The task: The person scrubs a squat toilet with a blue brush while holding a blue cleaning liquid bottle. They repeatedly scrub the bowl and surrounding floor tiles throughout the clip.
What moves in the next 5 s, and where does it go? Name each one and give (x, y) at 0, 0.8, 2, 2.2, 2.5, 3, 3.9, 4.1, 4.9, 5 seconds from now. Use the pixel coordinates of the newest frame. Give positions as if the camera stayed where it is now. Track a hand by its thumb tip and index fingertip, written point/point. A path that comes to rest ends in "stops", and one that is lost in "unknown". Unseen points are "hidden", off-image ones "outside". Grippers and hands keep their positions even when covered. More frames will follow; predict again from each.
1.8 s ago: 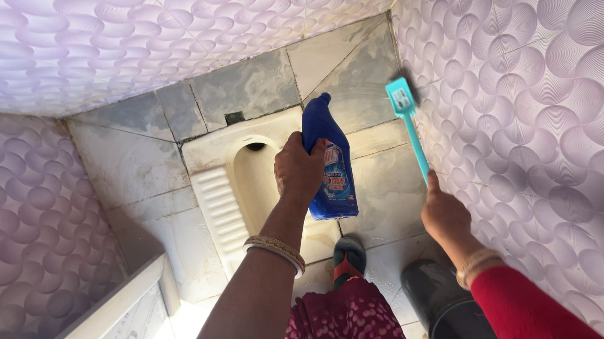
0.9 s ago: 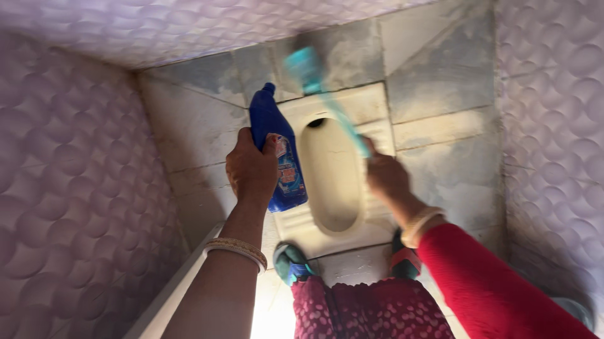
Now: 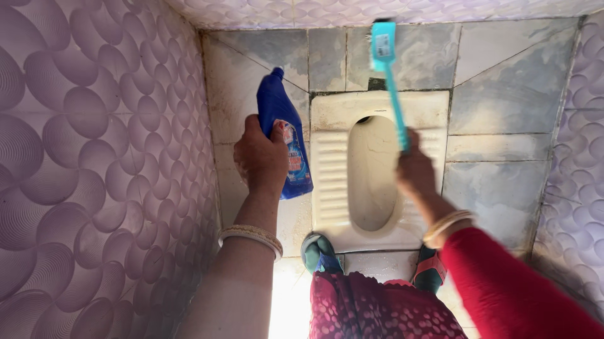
blue cleaner bottle: (285, 135) (300, 152) (343, 173) (347, 172) (354, 173) (370, 173) (426, 192) (428, 201) (388, 230) (383, 239)
turquoise toilet brush: (394, 94) (363, 123) (416, 140) (353, 141) (424, 145) (451, 152) (468, 171) (480, 171) (438, 235) (449, 224)
left hand: (278, 124)/(264, 127) (294, 139)/(280, 142) (340, 160)/(323, 163) (346, 161)/(329, 164) (353, 160)/(337, 164) (371, 161)/(353, 163) (429, 179)/(409, 179) (428, 186)/(409, 184) (390, 216)/(373, 214) (386, 225)/(370, 222)
right hand: (395, 155)/(400, 130) (382, 180)/(382, 152) (412, 192)/(424, 157) (378, 185)/(373, 160) (427, 196)/(432, 177) (466, 202)/(468, 178) (492, 221)/(490, 196) (509, 219)/(502, 193) (499, 278)/(471, 250) (508, 272)/(483, 243)

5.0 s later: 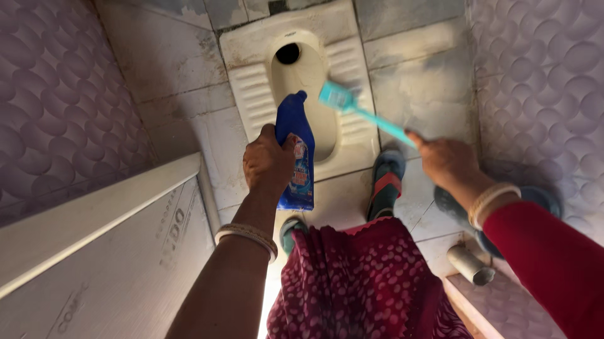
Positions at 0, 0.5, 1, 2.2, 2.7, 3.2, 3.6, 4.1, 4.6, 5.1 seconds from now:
blue cleaner bottle: (296, 152) (289, 176) (291, 188) (290, 188) (291, 184) (289, 185) (290, 185) (285, 180) (287, 183) (291, 174)
turquoise toilet brush: (374, 119) (351, 147) (330, 157) (294, 138) (302, 136) (316, 146) (322, 156) (292, 120) (285, 117) (313, 129)
left hand: (295, 137)/(280, 139) (286, 163)/(272, 165) (284, 175)/(273, 180) (283, 187)/(275, 183) (283, 180)/(276, 177) (282, 179)/(275, 177) (282, 180)/(275, 178) (276, 177)/(270, 175) (279, 180)/(272, 179) (284, 172)/(278, 170)
right hand: (432, 150)/(409, 129) (397, 177)/(378, 156) (357, 185)/(357, 170) (310, 169)/(310, 157) (323, 167)/(316, 149) (345, 176)/(338, 162) (351, 186)/(348, 176) (304, 145)/(309, 137) (302, 144)/(305, 136) (338, 171)/(335, 149)

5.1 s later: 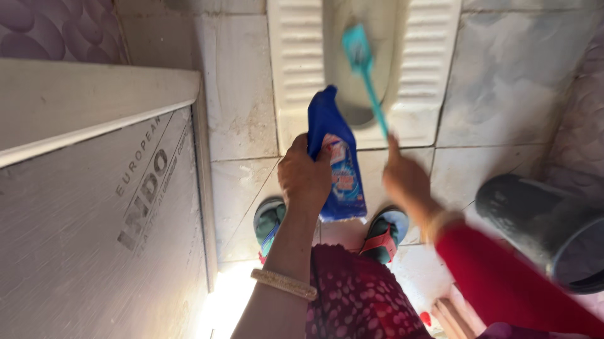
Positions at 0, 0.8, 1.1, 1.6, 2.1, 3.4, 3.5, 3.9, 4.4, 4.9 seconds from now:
blue cleaner bottle: (336, 155) (339, 153) (339, 158) (335, 162) (336, 161) (339, 149) (337, 147) (337, 153) (343, 150) (349, 157)
turquoise toilet brush: (373, 94) (380, 65) (363, 137) (371, 135) (367, 115) (371, 82) (380, 86) (391, 105) (394, 114) (396, 59)
left hand: (327, 149)/(315, 143) (332, 142)/(321, 139) (333, 147)/(321, 141) (333, 150)/(321, 146) (333, 148)/(321, 146) (331, 133)/(319, 131) (332, 134)/(319, 134) (331, 135)/(317, 135) (340, 139)/(323, 136) (346, 146)/(330, 139)
right hand: (390, 165)/(393, 132) (392, 126)/(397, 103) (368, 207)/(378, 173) (380, 213)/(388, 176) (390, 166)/(393, 141) (401, 78)/(401, 73) (412, 84)/(411, 83) (432, 117)/(423, 114) (430, 117)/(413, 114) (412, 96)/(407, 89)

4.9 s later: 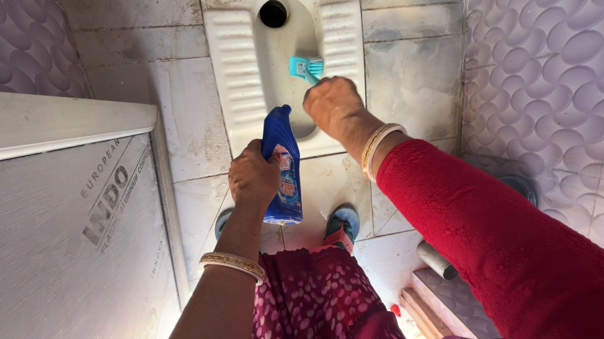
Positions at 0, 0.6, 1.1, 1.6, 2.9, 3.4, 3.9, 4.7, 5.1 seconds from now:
blue cleaner bottle: (282, 165) (277, 163) (269, 166) (272, 167) (273, 170) (271, 169) (273, 153) (264, 147) (268, 145)
turquoise toilet brush: (311, 77) (294, 81) (306, 94) (325, 102) (312, 116) (296, 110) (291, 66) (286, 98) (310, 71)
left hand: (277, 155)/(264, 152) (270, 151)/(257, 152) (265, 152)/(254, 154) (265, 154)/(253, 154) (266, 159)/(255, 155) (266, 159)/(254, 157) (265, 145)/(253, 142) (258, 136)/(246, 132) (260, 137)/(251, 135)
right hand: (330, 107)/(326, 101) (319, 95)/(314, 90) (333, 97)/(331, 93) (355, 105)/(343, 99) (346, 112)/(336, 107) (323, 143)/(324, 132) (309, 98)/(314, 91) (311, 145)/(312, 128) (344, 116)/(335, 94)

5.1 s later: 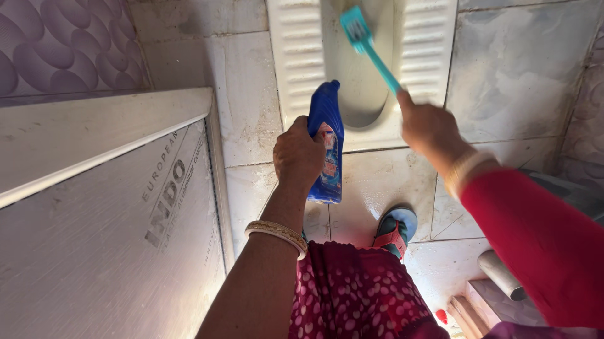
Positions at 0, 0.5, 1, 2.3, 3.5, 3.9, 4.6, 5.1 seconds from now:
blue cleaner bottle: (327, 143) (329, 141) (325, 150) (327, 157) stops
turquoise toilet brush: (379, 64) (378, 109) (379, 145) (382, 141) (389, 67) (360, 137) (382, 131) (368, 141)
left hand: (320, 134)/(310, 130) (326, 129)/(313, 127) (323, 138)/(313, 134) (324, 144)/(315, 138) (329, 142)/(318, 138) (325, 147)/(313, 141) (332, 148)/(318, 144) (329, 149)/(317, 145)
right hand: (411, 117)/(403, 91) (390, 158)/(393, 143) (391, 208)/(388, 178) (399, 209)/(397, 169) (417, 125)/(409, 92) (366, 177)/(372, 156) (426, 173)/(406, 146) (382, 190)/(384, 163)

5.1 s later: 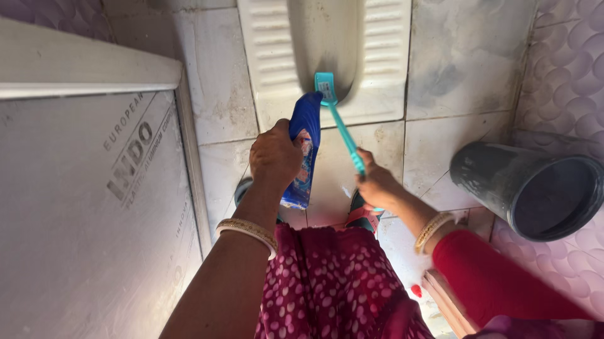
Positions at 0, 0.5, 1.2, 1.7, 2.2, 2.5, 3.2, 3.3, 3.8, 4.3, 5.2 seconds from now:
blue cleaner bottle: (303, 151) (297, 150) (294, 146) (298, 134) (286, 130) (272, 116) (275, 108) (275, 107) (280, 103) (278, 104) (275, 105)
turquoise toilet brush: (343, 130) (354, 133) (355, 118) (341, 129) (315, 53) (332, 108) (327, 88) (334, 99) (320, 50) (326, 27) (350, 36)
left hand: (303, 139)/(291, 135) (296, 135)/(284, 131) (293, 133)/(280, 128) (296, 124)/(284, 116) (284, 119)/(273, 111) (266, 107)/(256, 92) (272, 99)/(262, 87) (271, 97)/(262, 86) (276, 94)/(266, 84) unknown
right hand: (359, 179)/(361, 151) (381, 184)/(381, 156) (376, 160)/(377, 143) (366, 160)/(363, 152) (327, 96)/(332, 81) (348, 164)/(355, 147) (341, 146)/(345, 130) (353, 153)/(355, 135) (339, 110)/(338, 86) (345, 69)/(342, 50) (361, 101)/(360, 67)

